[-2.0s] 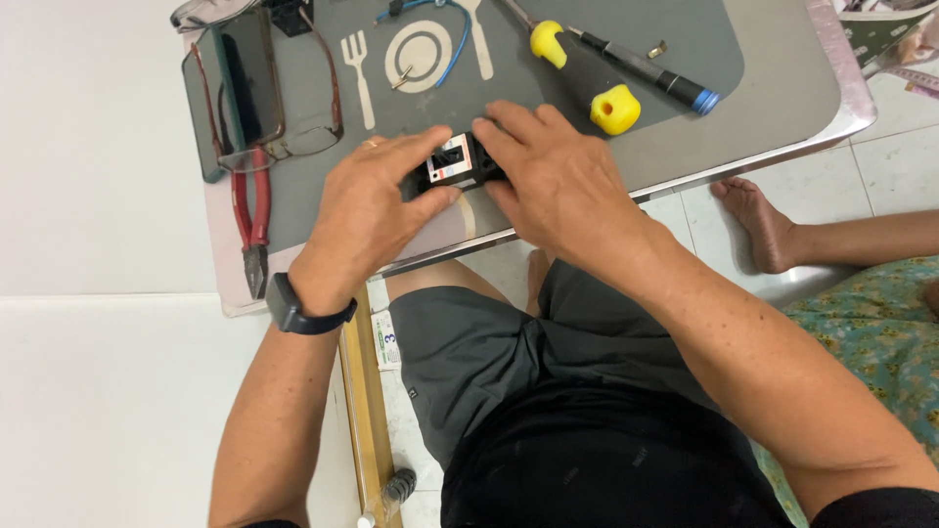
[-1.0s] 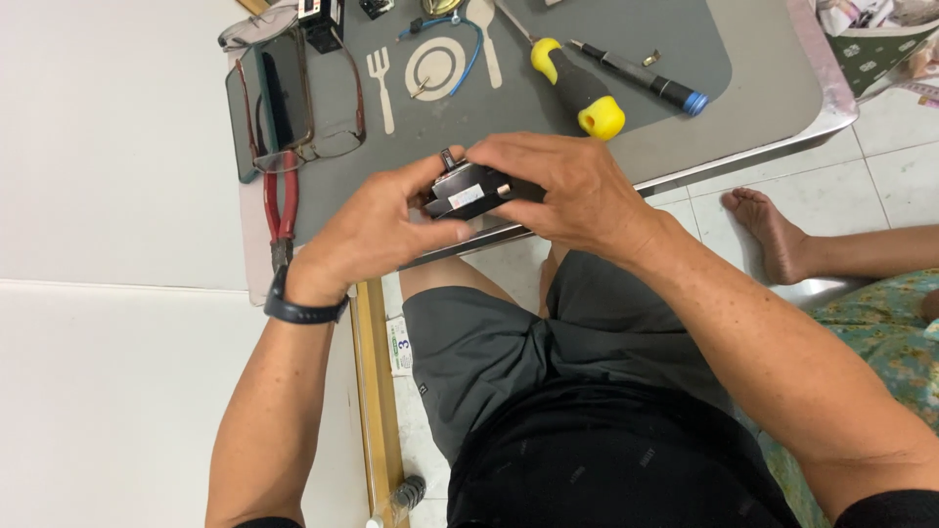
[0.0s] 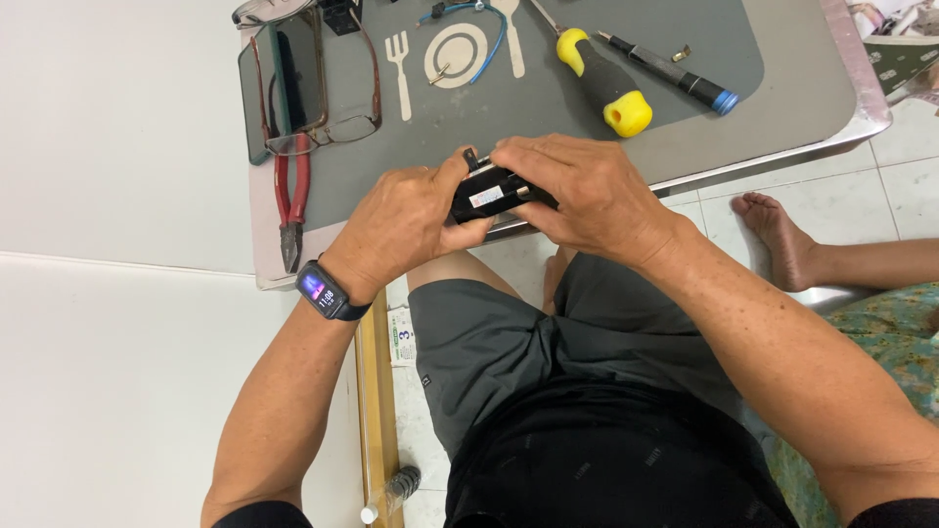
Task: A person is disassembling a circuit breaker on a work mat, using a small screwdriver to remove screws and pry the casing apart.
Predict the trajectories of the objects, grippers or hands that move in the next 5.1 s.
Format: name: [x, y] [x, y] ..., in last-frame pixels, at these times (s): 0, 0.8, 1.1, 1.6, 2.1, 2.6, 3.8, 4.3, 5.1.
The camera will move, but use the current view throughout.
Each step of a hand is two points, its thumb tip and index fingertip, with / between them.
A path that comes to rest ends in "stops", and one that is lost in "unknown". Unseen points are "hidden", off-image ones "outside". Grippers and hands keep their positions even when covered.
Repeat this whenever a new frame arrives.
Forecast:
black circuit breaker cover with white label: [484, 189] [486, 163] [481, 162] [381, 131] [381, 152] stops
black circuit breaker base with metal contacts: [493, 205] [493, 185] [492, 189] [490, 175] stops
small brass terminal clamp: [681, 54] [681, 54] [681, 54] [681, 54] [681, 54] [681, 54] hidden hidden [622, 194]
left hand: [495, 223]/[471, 150] [478, 198]/[485, 133] [487, 195]/[489, 137] [395, 149]/[365, 106] [479, 203]/[460, 127] [488, 196]/[466, 120] [674, 56]/[694, 41] [698, 29]/[709, 27] [581, 195]/[594, 171]
right hand: [505, 200]/[491, 155] [522, 195]/[504, 113] [522, 197]/[500, 108] [557, 208]/[552, 154] [602, 147]/[593, 112] [519, 183]/[495, 168] [528, 183]/[519, 168] [634, 186]/[632, 161] [631, 217]/[631, 189]

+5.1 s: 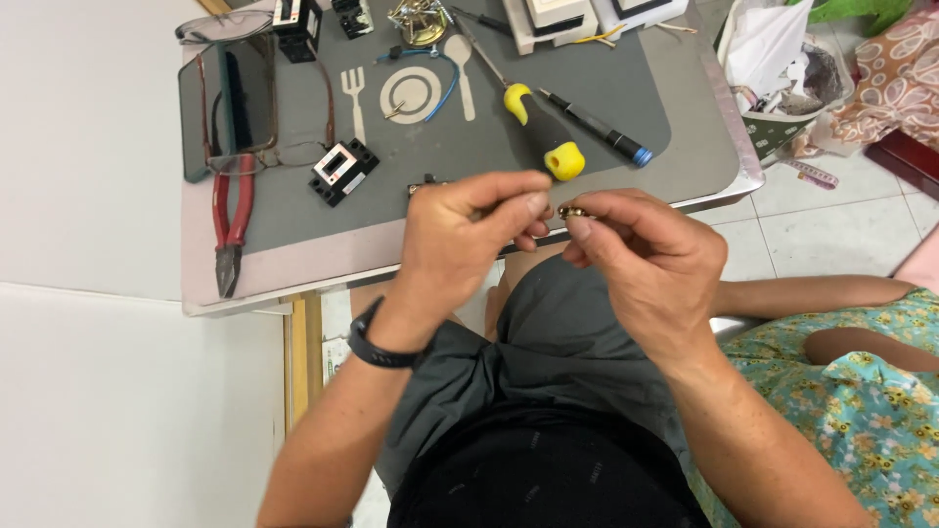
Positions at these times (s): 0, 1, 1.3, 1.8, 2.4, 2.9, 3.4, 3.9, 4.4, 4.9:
black circuit breaker cover with white label: [342, 170] [342, 170] [342, 170] [342, 170] [342, 170] [342, 170] [350, 168] [372, 159] [415, 174] [435, 185]
small brass terminal clamp: [568, 211] [520, 230] [500, 238] [481, 210] [474, 199] [465, 195] [465, 195] [465, 195] [465, 195] hidden
left hand: [538, 207]/[548, 188] [518, 247]/[513, 209] [497, 247]/[496, 219] [409, 226]/[391, 186] [439, 221]/[412, 163] [434, 222]/[412, 169] [367, 194]/[333, 130] [368, 189]/[342, 110] [411, 203]/[389, 116] [431, 217]/[424, 135]
right hand: [578, 227]/[578, 204] [520, 233]/[516, 219] [505, 235]/[495, 226] [480, 207]/[478, 202] [475, 195]/[472, 190] [482, 202]/[475, 181] [482, 212]/[468, 184] [498, 211]/[490, 172] [544, 170]/[546, 137] [535, 181]/[539, 150]

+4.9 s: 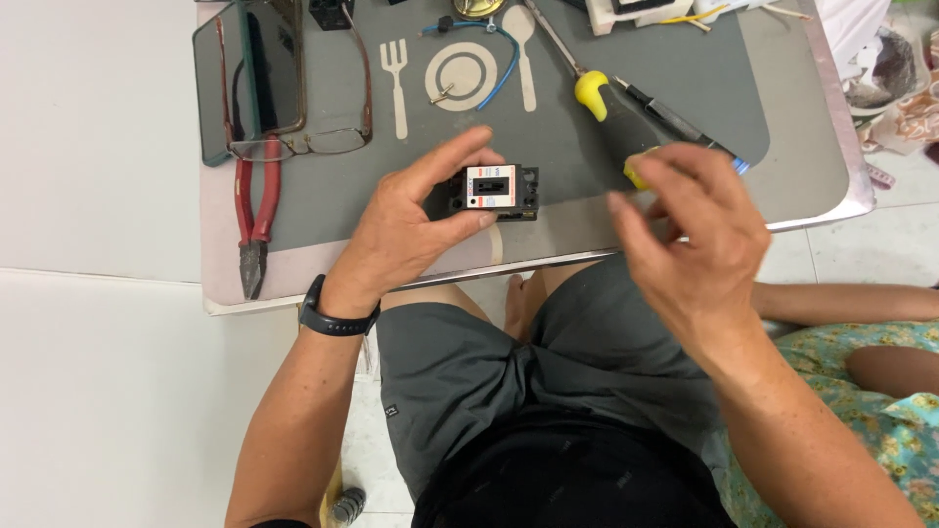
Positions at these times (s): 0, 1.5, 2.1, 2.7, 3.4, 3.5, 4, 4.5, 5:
black circuit breaker cover with white label: [491, 186] [503, 191] [505, 195] [490, 207] [478, 217] [480, 226] [526, 240] [560, 232] [544, 206]
black circuit breaker base with metal contacts: [499, 213] [499, 213] [512, 217] [500, 228] [501, 238] [504, 250] [542, 273] [572, 269] [553, 241]
left hand: [488, 227]/[489, 133] [488, 226]/[501, 162] [492, 235]/[523, 172] [472, 239]/[500, 197] [494, 266]/[473, 239] [494, 277]/[474, 254] [536, 297]/[535, 214] [539, 272]/[538, 182] [520, 242]/[539, 174]
right hand: [616, 192]/[629, 158] [573, 224]/[558, 166] [556, 235]/[547, 182] [546, 238]/[526, 190] [536, 272]/[545, 203] [536, 276]/[543, 205] [556, 273]/[570, 230] [582, 263]/[609, 224] [566, 226]/[586, 189]

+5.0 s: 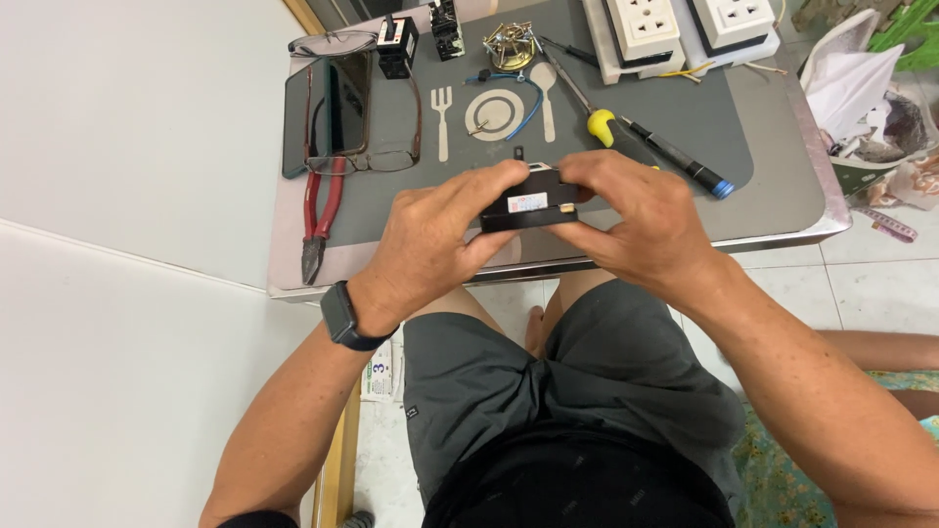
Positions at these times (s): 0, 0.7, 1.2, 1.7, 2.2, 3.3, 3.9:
black circuit breaker cover with white label: [527, 195] [490, 192] [477, 163] [497, 157] [489, 156] [494, 186] [490, 157]
black circuit breaker base with metal contacts: [531, 219] [495, 209] stops
left hand: [510, 230]/[520, 165] [481, 220]/[479, 190] [466, 190]/[453, 164] [490, 193]/[468, 150] [485, 190]/[463, 148] [463, 205]/[458, 176] [468, 201]/[464, 148]
right hand: [546, 214]/[559, 180] [530, 217]/[521, 186] [524, 215]/[526, 192] [511, 186]/[505, 184] [525, 186]/[515, 186] [492, 210]/[507, 218] [500, 190]/[493, 121]

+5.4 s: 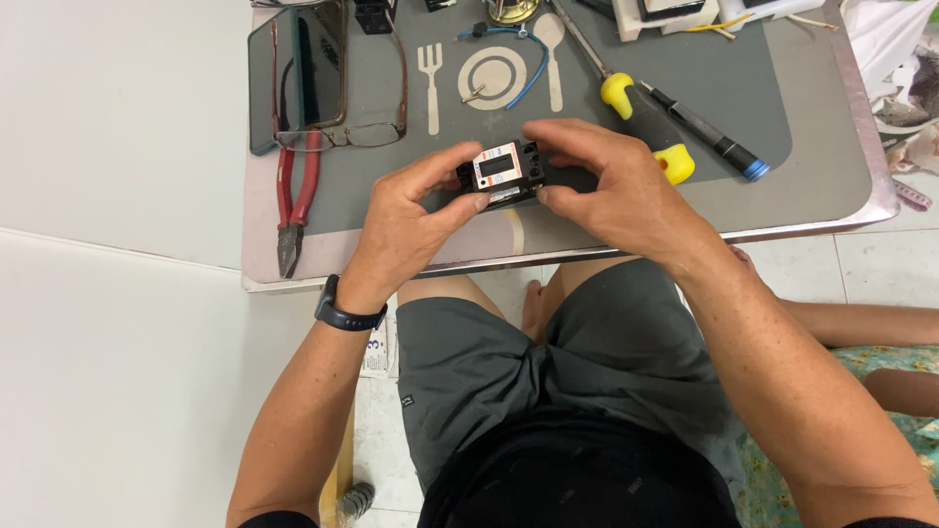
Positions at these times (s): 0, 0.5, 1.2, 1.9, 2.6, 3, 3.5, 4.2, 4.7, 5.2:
black circuit breaker cover with white label: [500, 169] [504, 173] [504, 175] [492, 163] [493, 159] [496, 161] [502, 156] [440, 168] stops
black circuit breaker base with metal contacts: [508, 198] [508, 198] [512, 196] [505, 182] [502, 175] [503, 179] [507, 173] [447, 178] stops
left hand: [488, 202]/[478, 143] [493, 205]/[489, 154] [490, 219]/[493, 160] [473, 199]/[474, 144] [482, 191]/[465, 128] [487, 191]/[486, 127] [492, 190]/[498, 128] [444, 183]/[435, 138] [445, 193]/[435, 143] [453, 192]/[439, 138]
right hand: [546, 197]/[527, 127] [556, 196]/[531, 135] [555, 192]/[529, 162] [529, 191]/[519, 141] [521, 175]/[532, 152] [520, 178]/[530, 152] [519, 184]/[527, 153] [516, 110]/[499, 89] [494, 105]/[491, 109] [490, 105]/[493, 111]

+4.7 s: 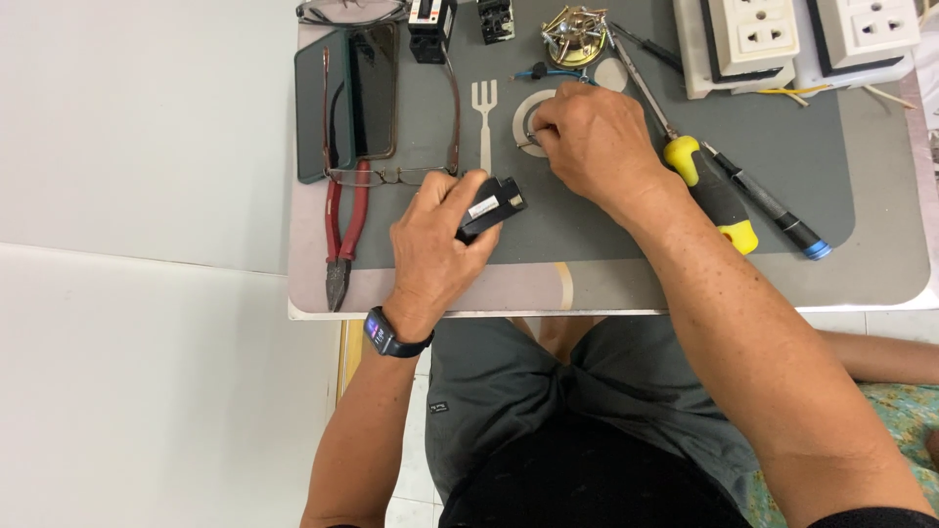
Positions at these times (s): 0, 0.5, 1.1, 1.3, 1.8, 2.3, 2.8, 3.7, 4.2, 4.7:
black circuit breaker cover with white label: [486, 201] [492, 200] [491, 202] [493, 204] [492, 202] [490, 200] [523, 276] [541, 281] [507, 234] [507, 235]
black circuit breaker base with metal contacts: [494, 217] [499, 217] [498, 220] [500, 220] [499, 221] [492, 223] [525, 248] [542, 256] [532, 240] [533, 241]
long brass casing screw: [525, 142] [522, 138] [522, 141] [521, 141] [522, 134] hidden hidden [630, 189] [617, 219] [554, 238]
left hand: [489, 222]/[485, 172] [499, 223]/[491, 172] [501, 226]/[491, 175] [499, 229]/[492, 175] [500, 225]/[493, 178] [499, 233]/[492, 180] [528, 294]/[565, 293] [545, 301]/[581, 302] [547, 257]/[502, 207] [548, 257]/[509, 213]
right hand: [547, 129]/[543, 131] [543, 127]/[544, 133] [542, 131]/[536, 132] [540, 135]/[536, 132] [537, 136]/[543, 142] [561, 114]/[551, 89] [598, 199]/[585, 212] [635, 195]/[630, 188] [620, 227]/[624, 216] [560, 239]/[565, 233]

